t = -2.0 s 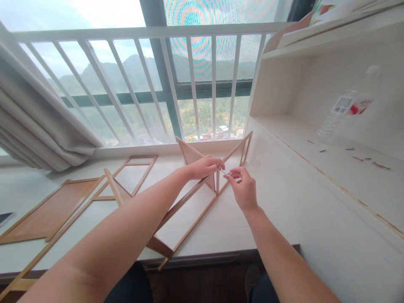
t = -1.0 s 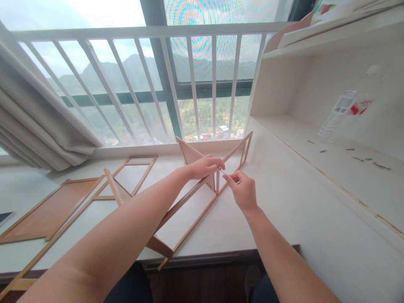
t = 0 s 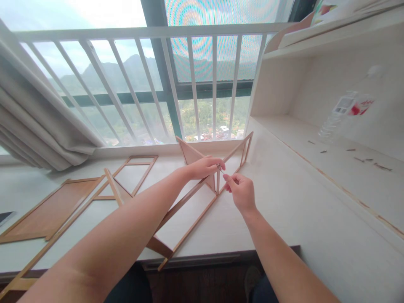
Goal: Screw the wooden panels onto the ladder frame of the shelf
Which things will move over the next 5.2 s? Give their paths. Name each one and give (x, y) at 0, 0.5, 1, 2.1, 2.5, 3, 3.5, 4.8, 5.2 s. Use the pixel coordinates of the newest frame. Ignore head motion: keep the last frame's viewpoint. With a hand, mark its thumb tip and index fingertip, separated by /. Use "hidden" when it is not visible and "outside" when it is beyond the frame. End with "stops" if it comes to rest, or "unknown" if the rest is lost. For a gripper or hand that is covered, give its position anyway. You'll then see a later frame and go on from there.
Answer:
right hand: (224, 174)/(226, 186) (224, 174)/(225, 184) (227, 173)/(224, 181) (229, 177)/(227, 183) (229, 177)/(226, 184) (228, 179)/(226, 184) (228, 180)/(225, 184) (231, 181)/(225, 181) (234, 181)/(226, 180)

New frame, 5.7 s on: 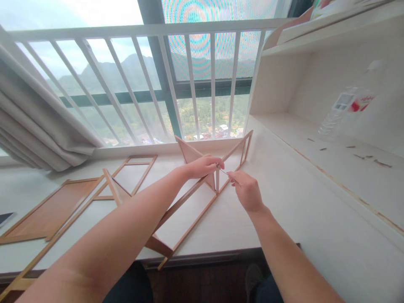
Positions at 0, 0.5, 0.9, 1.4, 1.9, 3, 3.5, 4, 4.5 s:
right hand: (237, 180)/(225, 175) (236, 176)/(223, 170) (230, 175)/(224, 168) (228, 175)/(225, 168) (228, 176)/(225, 168) (227, 176)/(225, 171) (226, 177)/(224, 173) (226, 177)/(223, 175) (225, 175)/(224, 188)

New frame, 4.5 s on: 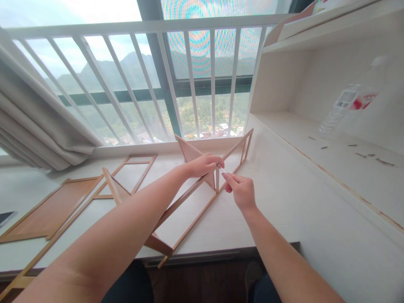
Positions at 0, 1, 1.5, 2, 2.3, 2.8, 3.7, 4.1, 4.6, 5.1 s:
right hand: (224, 174)/(224, 187) (224, 174)/(221, 180) (226, 171)/(221, 178) (229, 172)/(227, 180) (225, 176)/(225, 183) (224, 177)/(224, 183) (228, 172)/(224, 173) stops

